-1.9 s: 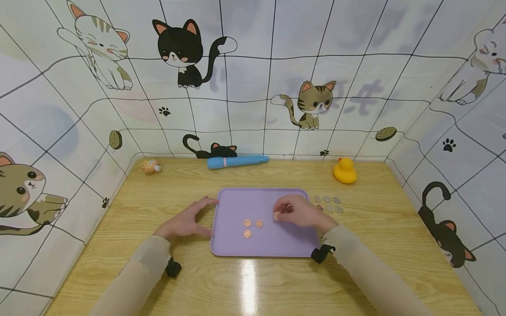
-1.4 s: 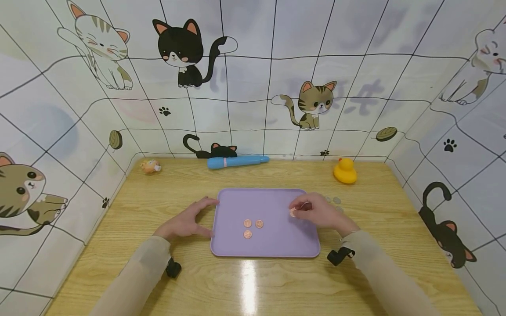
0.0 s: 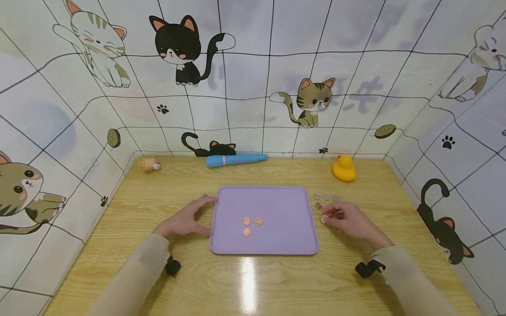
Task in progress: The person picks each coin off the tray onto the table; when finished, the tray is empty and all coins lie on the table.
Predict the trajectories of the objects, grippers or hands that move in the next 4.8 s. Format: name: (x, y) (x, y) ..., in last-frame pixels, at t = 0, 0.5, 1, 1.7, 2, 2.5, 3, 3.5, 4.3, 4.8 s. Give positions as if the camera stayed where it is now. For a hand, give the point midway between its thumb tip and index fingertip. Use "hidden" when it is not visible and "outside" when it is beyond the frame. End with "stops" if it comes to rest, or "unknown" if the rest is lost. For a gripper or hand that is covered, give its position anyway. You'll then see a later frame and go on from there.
right hand: (326, 218) (324, 217) (324, 216) (324, 213) (316, 203) (269, 218) (260, 223) stops

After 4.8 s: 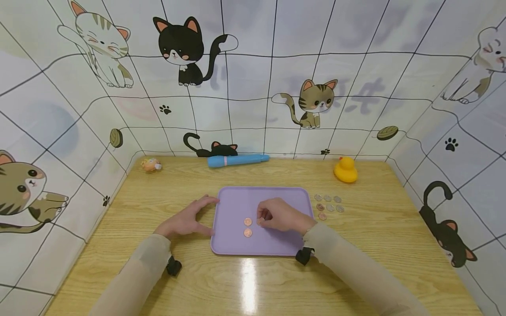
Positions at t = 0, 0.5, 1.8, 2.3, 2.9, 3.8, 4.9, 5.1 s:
copper coin: (259, 222) (261, 221) (308, 211) (329, 216) stops
right hand: (262, 223) (264, 222) (312, 212) (332, 215) (337, 216) (337, 216) (289, 210) (270, 217)

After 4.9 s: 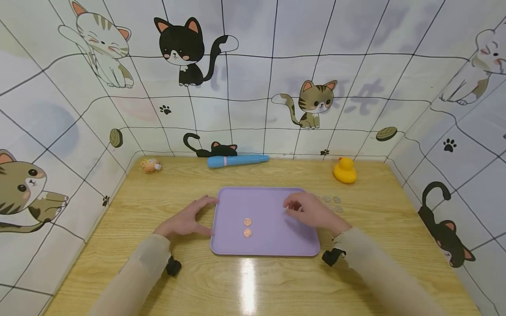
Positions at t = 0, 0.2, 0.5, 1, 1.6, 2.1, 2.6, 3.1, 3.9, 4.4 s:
copper coin: (247, 221) (247, 221) (247, 221) (247, 221) (248, 221) (248, 221) (249, 222) (251, 221) (266, 218) (296, 214)
right hand: (289, 210) (270, 217) (257, 220) (249, 222) (250, 223) (251, 223) (251, 223) (252, 222) (267, 218) (298, 215)

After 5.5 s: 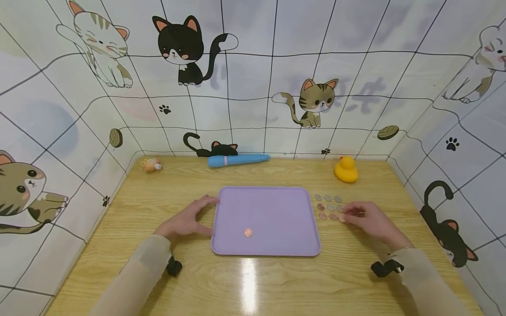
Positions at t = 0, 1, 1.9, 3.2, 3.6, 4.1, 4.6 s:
right hand: (344, 215) (346, 216) (297, 208) (249, 233) stops

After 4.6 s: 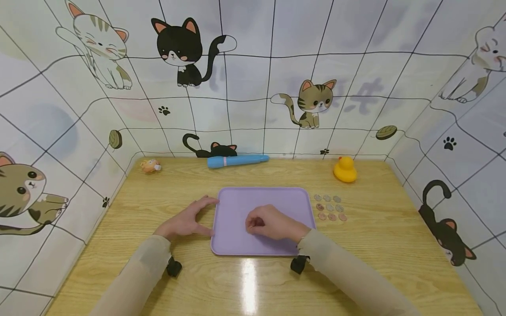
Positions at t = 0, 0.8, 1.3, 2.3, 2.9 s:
copper coin: (250, 230) (275, 216) (307, 211) (325, 225) (324, 226)
right hand: (251, 232) (277, 218) (309, 211) (328, 223) (328, 225)

